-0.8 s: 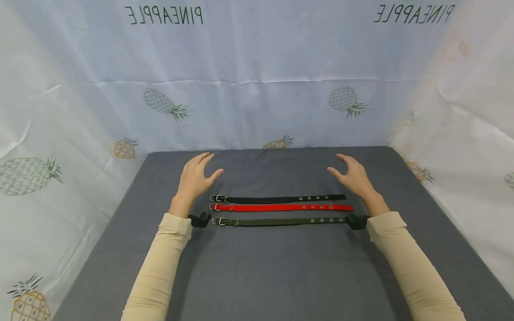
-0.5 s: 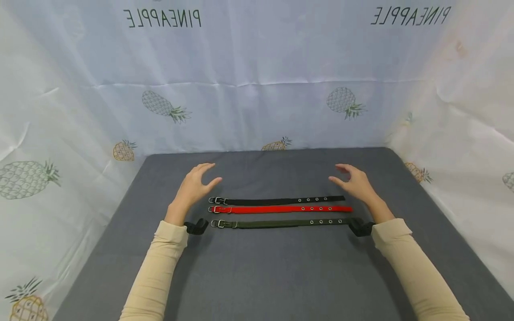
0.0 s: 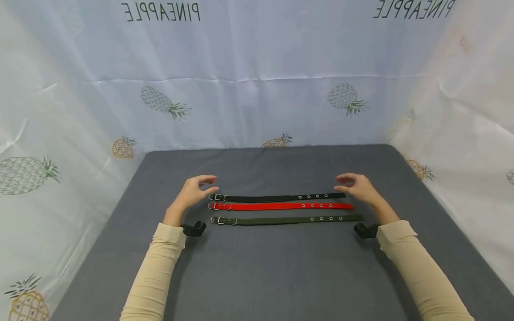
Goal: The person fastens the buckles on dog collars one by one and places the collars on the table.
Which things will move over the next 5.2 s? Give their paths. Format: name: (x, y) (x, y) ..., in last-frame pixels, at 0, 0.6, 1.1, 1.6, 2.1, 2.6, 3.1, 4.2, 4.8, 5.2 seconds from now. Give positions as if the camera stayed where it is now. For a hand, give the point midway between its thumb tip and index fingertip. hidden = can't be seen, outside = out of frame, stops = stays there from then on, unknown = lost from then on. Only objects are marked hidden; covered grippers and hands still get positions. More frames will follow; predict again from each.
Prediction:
black dog collar: (277, 199) (277, 199) (278, 199) (278, 193) (278, 186) (278, 177) (279, 175) (276, 199) (279, 212) (279, 214)
left hand: (215, 185) (218, 196) (220, 198) (218, 193) (216, 186) (214, 181) (220, 179) (239, 179) (255, 179) (262, 182)
right hand: (339, 184) (338, 196) (337, 198) (339, 193) (343, 186) (345, 179) (340, 172) (308, 170) (286, 179) (277, 182)

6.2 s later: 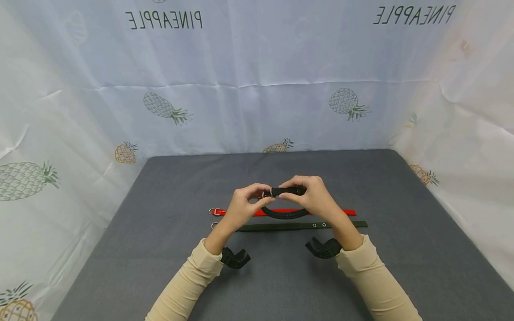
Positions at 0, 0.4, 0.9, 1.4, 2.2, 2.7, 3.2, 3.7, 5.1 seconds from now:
black dog collar: (285, 216) (285, 220) (284, 221) (285, 228) (288, 227) (286, 224) (274, 219) stops
left hand: (273, 199) (275, 200) (276, 201) (275, 198) (277, 196) (274, 195) (271, 191) (270, 193) (256, 188)

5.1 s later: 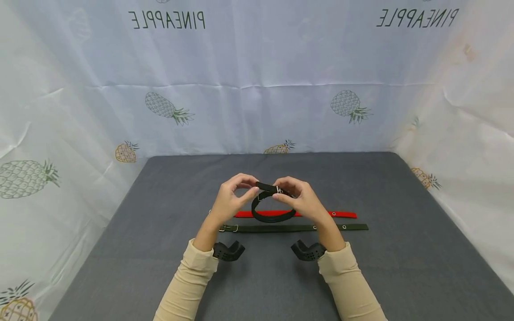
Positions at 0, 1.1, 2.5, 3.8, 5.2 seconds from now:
left hand: (257, 189) (256, 186) (267, 197) (270, 194) (273, 197)

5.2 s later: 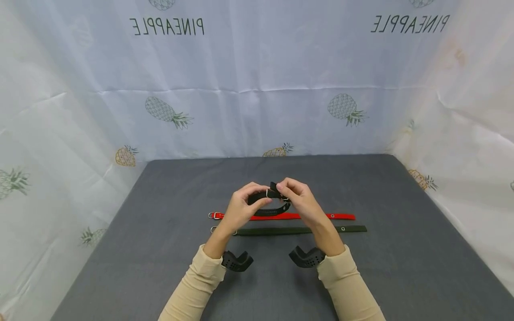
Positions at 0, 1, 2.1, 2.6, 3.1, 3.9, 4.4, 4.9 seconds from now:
left hand: (272, 198) (269, 196) (266, 194) (268, 195) (270, 197) (261, 188) stops

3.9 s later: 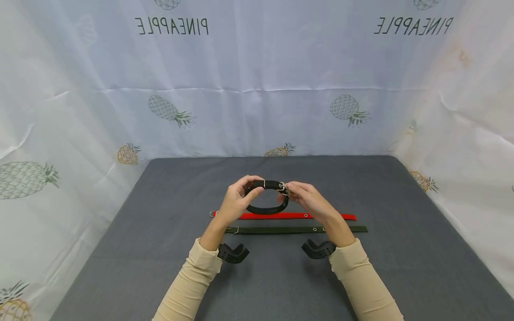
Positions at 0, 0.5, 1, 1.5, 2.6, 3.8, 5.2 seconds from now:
black dog collar: (266, 210) (267, 212) (269, 209) (276, 202) (302, 180) (316, 176) (318, 183)
left hand: (263, 188) (263, 186) (263, 187) (257, 184) (239, 189) (231, 194) (229, 195)
right hand: (281, 189) (284, 194) (284, 193) (292, 188) (316, 178) (327, 185) (324, 198)

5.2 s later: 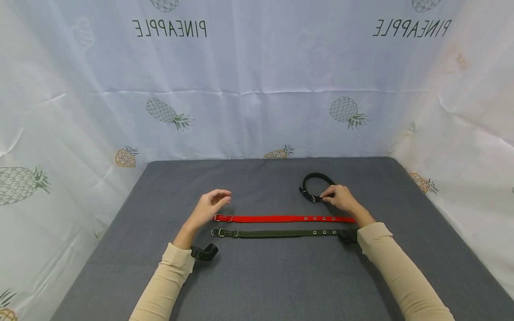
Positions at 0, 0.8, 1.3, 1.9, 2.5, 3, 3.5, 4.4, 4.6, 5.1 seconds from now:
red dog collar: (283, 219) (283, 219) (283, 219) (283, 219) (282, 218) (283, 216) (283, 211) (283, 200) (283, 197) (282, 194)
left hand: (228, 198) (227, 201) (222, 210) (222, 218) (221, 220) (221, 219) (219, 213) (215, 202) (214, 200) (217, 197)
right hand: (324, 200) (329, 201) (334, 214) (335, 220) (337, 222) (338, 218) (340, 213) (344, 202) (344, 199) (342, 191)

